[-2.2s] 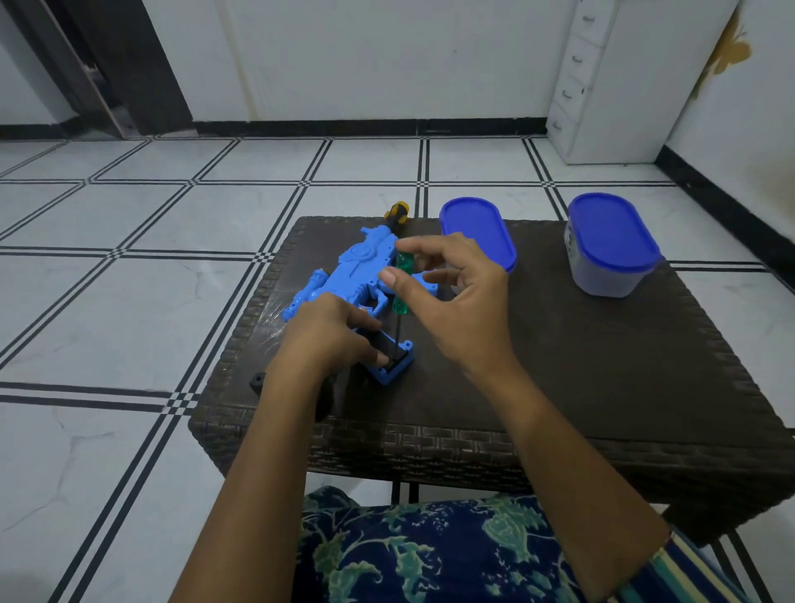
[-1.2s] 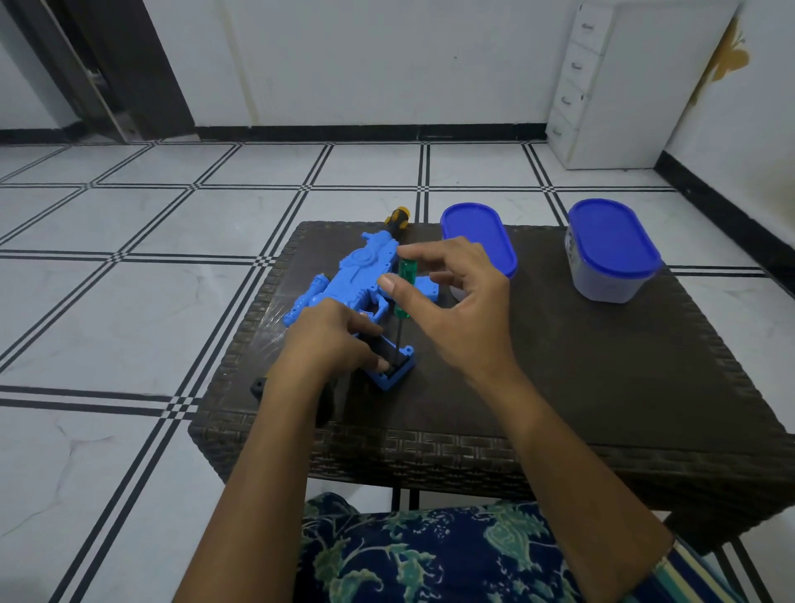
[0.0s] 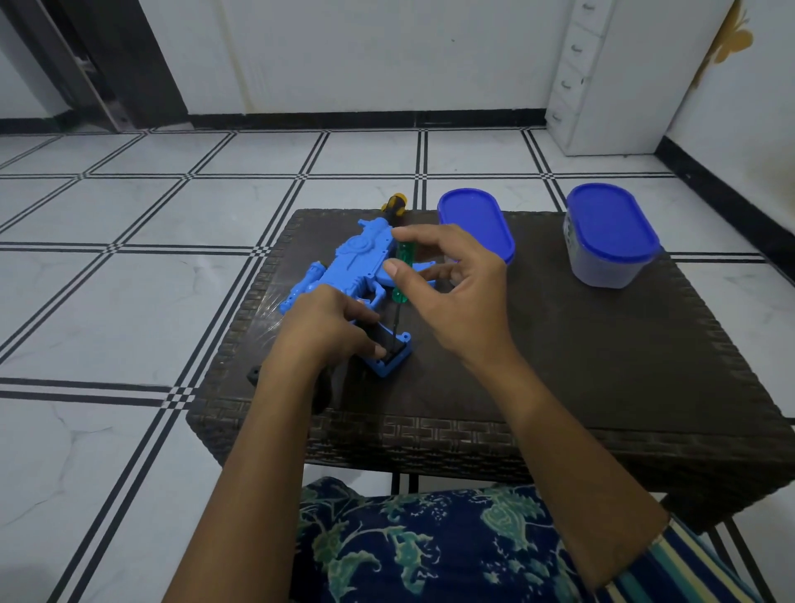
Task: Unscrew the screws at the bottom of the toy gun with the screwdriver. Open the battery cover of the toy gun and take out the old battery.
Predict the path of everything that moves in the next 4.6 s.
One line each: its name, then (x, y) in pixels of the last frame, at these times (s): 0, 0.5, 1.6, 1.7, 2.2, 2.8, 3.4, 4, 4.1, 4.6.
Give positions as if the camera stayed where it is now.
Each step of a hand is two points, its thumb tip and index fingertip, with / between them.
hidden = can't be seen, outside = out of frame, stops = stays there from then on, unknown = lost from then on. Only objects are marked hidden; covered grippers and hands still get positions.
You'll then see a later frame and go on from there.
blue toy gun: (349, 269) (348, 269) (351, 270) (350, 272) (349, 262) (376, 248) (381, 262) (388, 259) (386, 257) (391, 252)
green-handled screwdriver: (400, 292) (438, 270) (425, 323) (514, 351) stops
left hand: (381, 354)/(379, 314) (382, 353)/(380, 312) (370, 373)/(382, 309) (367, 375)/(384, 310) (375, 378)/(376, 277) (370, 329)/(365, 260) (357, 320)/(362, 291) (359, 307)/(371, 287) (369, 307)/(377, 295) (273, 315)/(276, 278)
right hand: (393, 261)/(397, 229) (446, 236)/(446, 208) (411, 333)/(393, 295) (385, 369)/(377, 315) (381, 328)/(392, 282) (388, 286)/(417, 212) (385, 294)/(393, 265) (401, 269)/(443, 234) (393, 265)/(419, 245) (384, 265)/(404, 238)

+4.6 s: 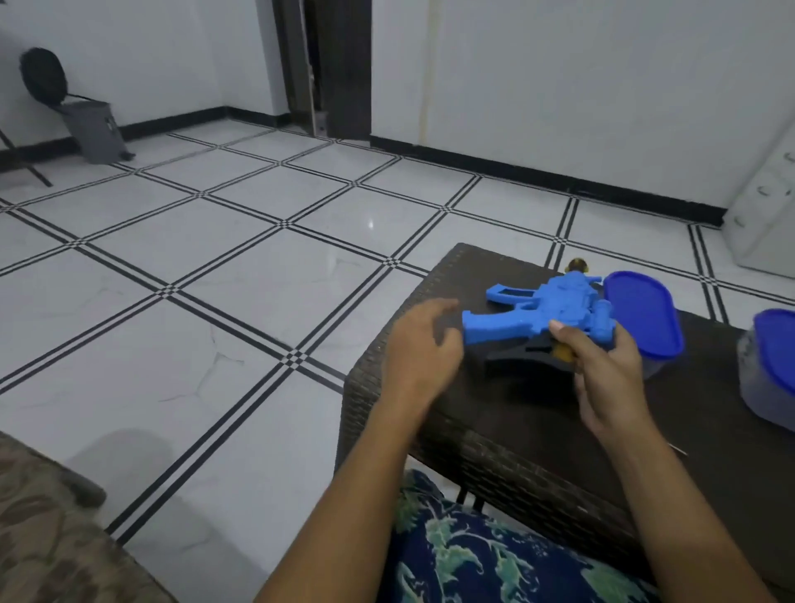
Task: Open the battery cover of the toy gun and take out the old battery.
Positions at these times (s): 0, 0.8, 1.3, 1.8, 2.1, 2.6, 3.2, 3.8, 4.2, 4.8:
blue toy gun: (559, 312) (564, 317) (559, 308) (561, 300) (581, 311) (577, 300) (533, 284) (497, 311) (499, 310) (498, 304)
left hand: (450, 329)/(458, 300) (467, 346)/(475, 285) (461, 372)/(487, 325) (479, 363)/(491, 326) (565, 376)/(563, 310) (546, 363)/(570, 317) (475, 299)/(461, 278) (452, 348)/(440, 343) (476, 359)/(447, 346) (490, 368)/(501, 326)
right hand: (552, 321)/(574, 303) (550, 323)/(576, 307) (545, 327)/(578, 302) (550, 308)/(577, 293) (556, 302)/(569, 299) (573, 314)/(579, 301) (492, 367)/(529, 309) (495, 389)/(510, 339) (500, 389)/(515, 339) (574, 401)/(553, 363)

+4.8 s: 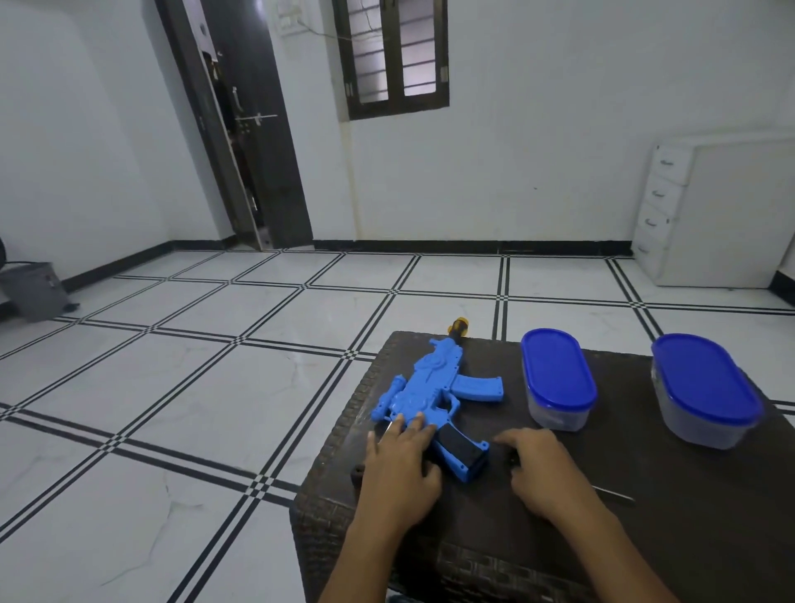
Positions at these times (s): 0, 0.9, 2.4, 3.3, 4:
green-handled screwdriver: (598, 489) (507, 414) (476, 417) (465, 418) (476, 419)
left hand: (429, 456)/(433, 409) (460, 476)/(453, 418) (460, 479)/(453, 418) (480, 466)/(452, 419) (475, 466)/(455, 421)
right hand: (518, 469)/(492, 432) (505, 388)/(517, 379) (473, 393)/(476, 358) (465, 391)/(464, 361) (475, 381)/(479, 367)

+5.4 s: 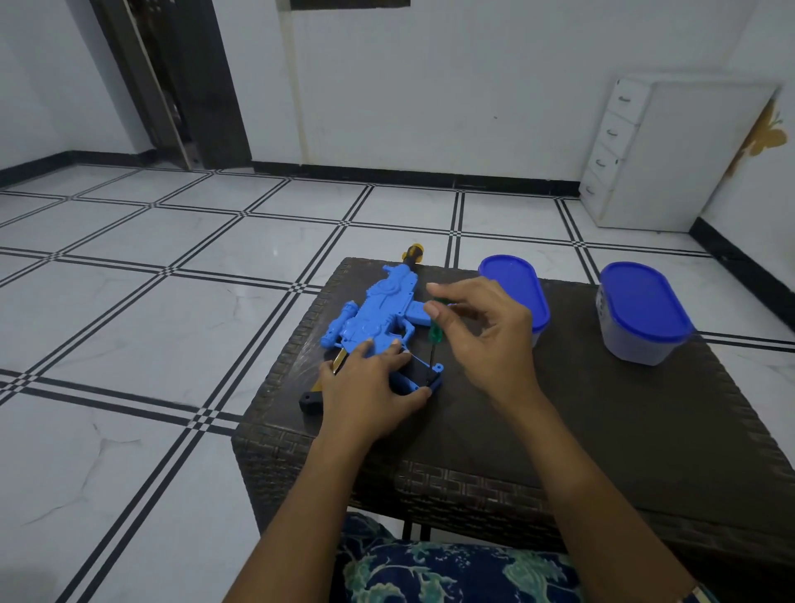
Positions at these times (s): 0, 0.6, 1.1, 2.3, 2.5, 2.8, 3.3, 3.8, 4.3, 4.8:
green-handled screwdriver: (436, 333) (430, 330) (434, 325) (443, 326) (442, 327) (441, 327) (445, 329) (455, 323) (467, 351) (550, 420)
left hand: (431, 384)/(410, 344) (433, 382)/(407, 346) (424, 376)/(405, 345) (422, 378)/(404, 345) (422, 376)/(405, 344) (422, 376)/(405, 344) (423, 376)/(404, 343) (423, 376)/(406, 344) (422, 379)/(406, 347) (421, 412)/(410, 348)
right hand: (431, 303)/(431, 283) (429, 296)/(417, 282) (412, 300)/(418, 277) (422, 296)/(426, 283) (431, 294)/(425, 280) (429, 297)/(423, 274) (432, 298)/(428, 280) (454, 288)/(453, 274) (452, 350)/(441, 334) (411, 403)/(421, 352)

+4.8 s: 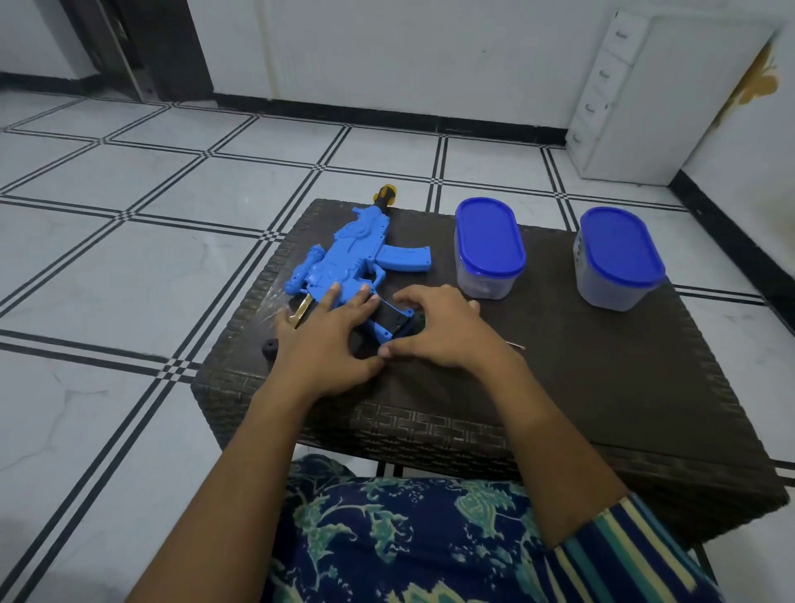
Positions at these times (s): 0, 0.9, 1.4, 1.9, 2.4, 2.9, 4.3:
blue toy gun: (347, 260) (394, 261) (397, 276) (367, 252) (387, 268) (380, 268) (357, 264)
left hand: (391, 358)/(381, 293) (384, 308)/(384, 285) (363, 321)/(375, 306) (379, 292)/(379, 278) (422, 345)/(408, 281) (389, 366)/(395, 302) (371, 354)/(389, 340)
right hand: (381, 348)/(392, 298) (393, 284)/(396, 256) (384, 294)/(411, 256) (394, 268)/(405, 258) (460, 233)/(435, 250) (414, 324)/(416, 287) (400, 311)/(400, 291)

